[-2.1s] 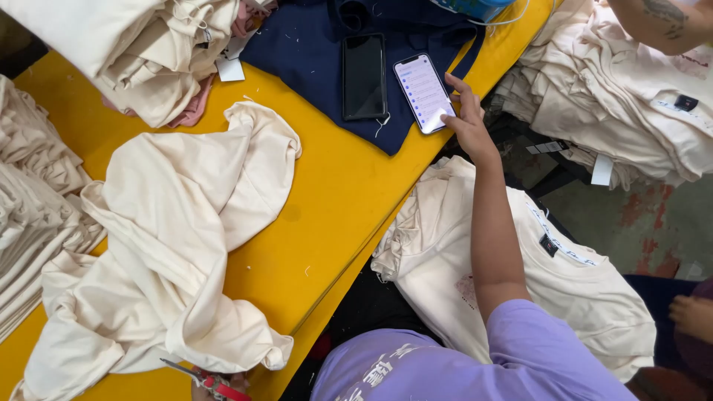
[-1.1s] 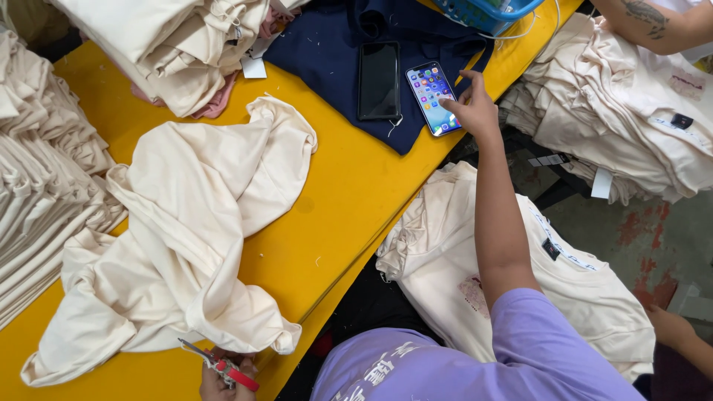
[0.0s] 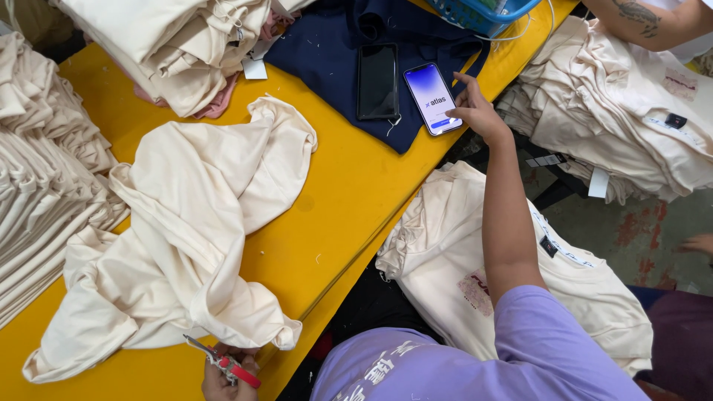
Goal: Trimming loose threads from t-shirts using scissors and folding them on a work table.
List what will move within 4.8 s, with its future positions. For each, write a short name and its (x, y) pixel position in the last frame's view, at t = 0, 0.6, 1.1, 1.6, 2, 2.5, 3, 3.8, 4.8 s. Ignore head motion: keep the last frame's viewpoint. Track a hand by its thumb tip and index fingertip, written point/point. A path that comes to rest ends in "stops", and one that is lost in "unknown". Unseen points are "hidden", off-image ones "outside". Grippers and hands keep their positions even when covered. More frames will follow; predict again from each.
red-handled scissors: (223, 362) (224, 362) (224, 362) (177, 355) (178, 358) (189, 353) (191, 351) (192, 349) (154, 357)
left hand: (247, 358)/(232, 340) (248, 359)/(234, 340) (248, 358)/(233, 340) (196, 358)/(178, 351) (193, 363)/(178, 354) (204, 361)/(183, 352) (203, 359)/(180, 352) (205, 358)/(184, 351) (172, 366)/(142, 375)
right hand: (447, 112)/(454, 76) (453, 105)/(453, 74) (451, 97)/(451, 77) (364, 114)/(376, 88) (357, 113)/(374, 84) (381, 100)/(366, 103) (405, 119)/(388, 106) (393, 106)/(383, 93) (369, 120)/(399, 93)

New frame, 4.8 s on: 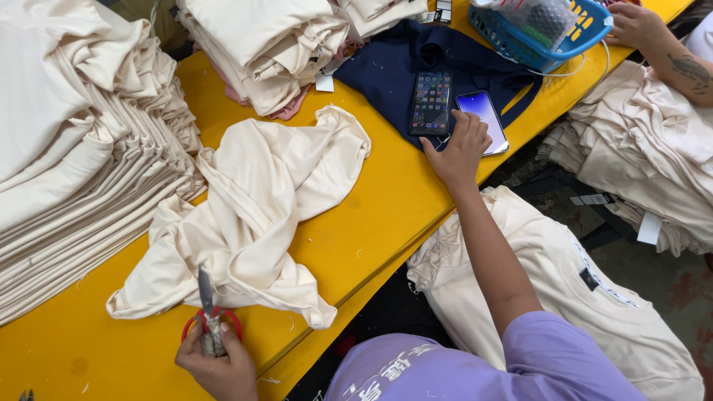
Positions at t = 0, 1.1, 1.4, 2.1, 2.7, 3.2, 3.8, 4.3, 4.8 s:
red-handled scissors: (209, 315) (216, 306) (216, 305) stops
left hand: (222, 326)/(197, 329) (224, 321)/(213, 315) (226, 320)/(215, 314) (228, 324)/(216, 316) (226, 318)/(216, 312) stops
right hand: (422, 135)/(454, 114) (447, 106)/(432, 95) (469, 123)/(451, 111) (457, 117)/(454, 91) (502, 135)/(500, 119) (411, 135)/(449, 107) (408, 125)/(440, 117) (407, 129)/(444, 112) (407, 133)/(435, 119)

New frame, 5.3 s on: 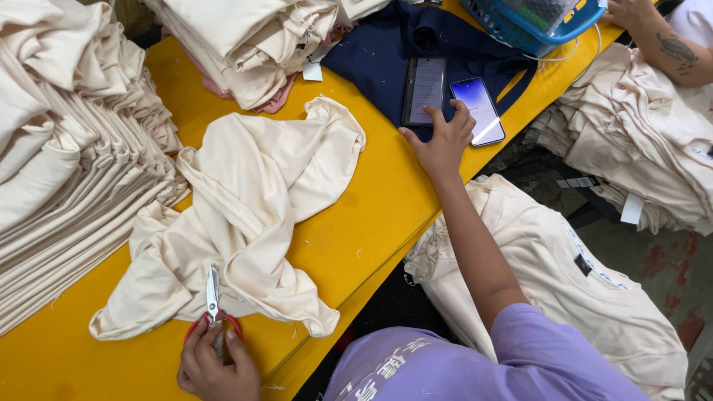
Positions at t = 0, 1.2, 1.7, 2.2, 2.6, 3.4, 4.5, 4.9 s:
smartphone with bright blue-white screen: (478, 110) (477, 111) (553, 106) (667, 52) (673, 23) hidden hidden hidden
black smartphone: (424, 91) (424, 91) (424, 91) (424, 91) (424, 91) (487, 88) hidden hidden
red-handled scissors: (213, 314) (214, 314) (217, 318) (214, 320) (218, 318) hidden (228, 300) (208, 334)
left hand: (229, 330)/(218, 326) (232, 330)/(222, 325) (228, 331)/(219, 327) (222, 333)/(208, 329) (234, 347)/(208, 336) unknown
right hand: (402, 127)/(424, 111) (466, 137)/(508, 114) (534, 140)/(580, 110) (633, 74)/(679, 85) (636, 40)/(684, 61) (524, 102)/(523, 95) (584, 72)/(611, 53) (417, 188)/(416, 185)

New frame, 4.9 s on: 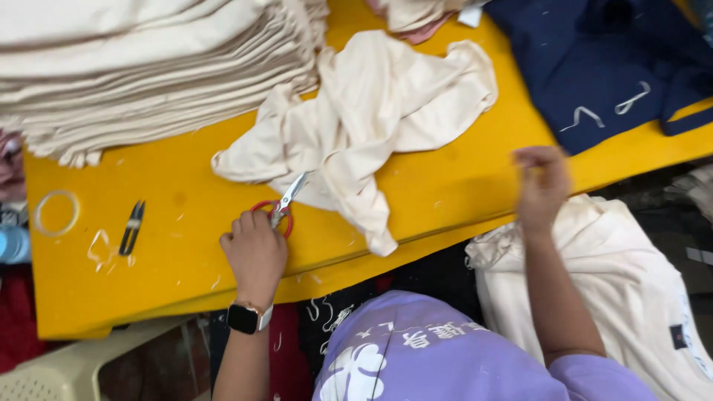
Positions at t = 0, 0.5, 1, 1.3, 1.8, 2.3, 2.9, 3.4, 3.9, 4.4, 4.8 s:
red-handled scissors: (280, 208) (245, 255) (359, 242) (327, 271) (303, 293) (307, 261) (340, 236) (363, 255) (358, 267) (337, 263) (348, 262)
left hand: (271, 233)/(265, 222) (274, 258)/(266, 253) (387, 256)/(365, 247) (353, 280)/(338, 276) (324, 300)/(312, 298) (330, 265)/(320, 242) (362, 252)/(343, 239) (367, 273)/(363, 258) (376, 279)/(375, 258) (357, 272)/(355, 254) (368, 272)/(362, 266)
right hand: (523, 162)/(523, 157) (392, 216)/(397, 196) (395, 256)/(413, 204) (414, 224)/(424, 173) (371, 199)/(371, 160) (371, 203)/(377, 158) (379, 199)/(394, 142) (381, 243)/(394, 243) (394, 251)/(390, 230) (384, 250)/(384, 212) (384, 259)/(382, 225)

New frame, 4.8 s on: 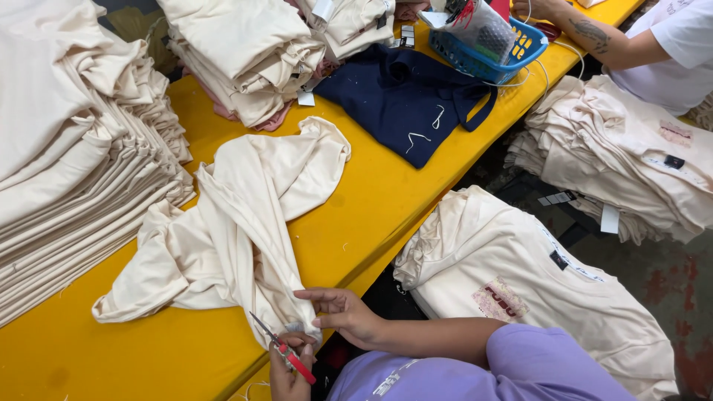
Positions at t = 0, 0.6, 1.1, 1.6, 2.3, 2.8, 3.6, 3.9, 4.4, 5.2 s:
red-handled scissors: (283, 349) (286, 347) (292, 340) (308, 323) (314, 318) (314, 313) (314, 311) (312, 315) (308, 311) (300, 310)
left hand: (307, 348)/(299, 345) (316, 348)/(299, 331) (311, 353)/(293, 334) (316, 350)/(306, 340) (320, 348)/(313, 332) (321, 344)/(312, 324) (323, 341)/(312, 324) (321, 343)/(312, 324) (318, 338)/(308, 322) (311, 334)/(300, 322)
right hand: (312, 325)/(299, 294) (315, 324)/(315, 311) (322, 294)/(314, 254) (322, 292)/(316, 247) (326, 280)/(322, 247) (325, 286)/(320, 247) (319, 283)/(315, 246) (323, 272)/(317, 248) (311, 287)/(306, 250) (311, 276)/(305, 247)

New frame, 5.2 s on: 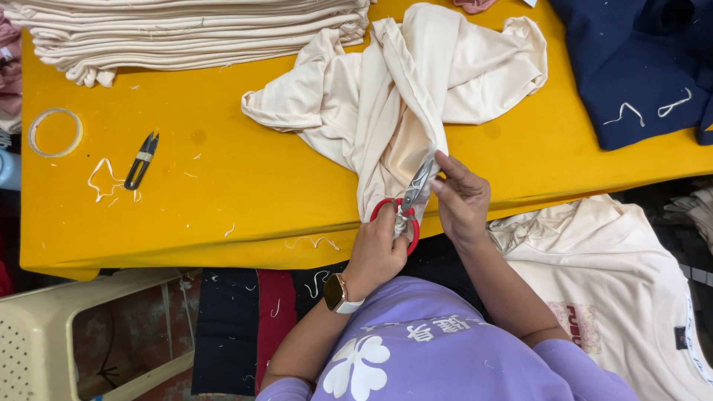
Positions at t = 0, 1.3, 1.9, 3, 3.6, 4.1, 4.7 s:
right hand: (430, 185)/(443, 155) (435, 187)/(449, 158) (433, 188)/(447, 158) (428, 186)/(445, 147) (432, 181)/(447, 143) stops

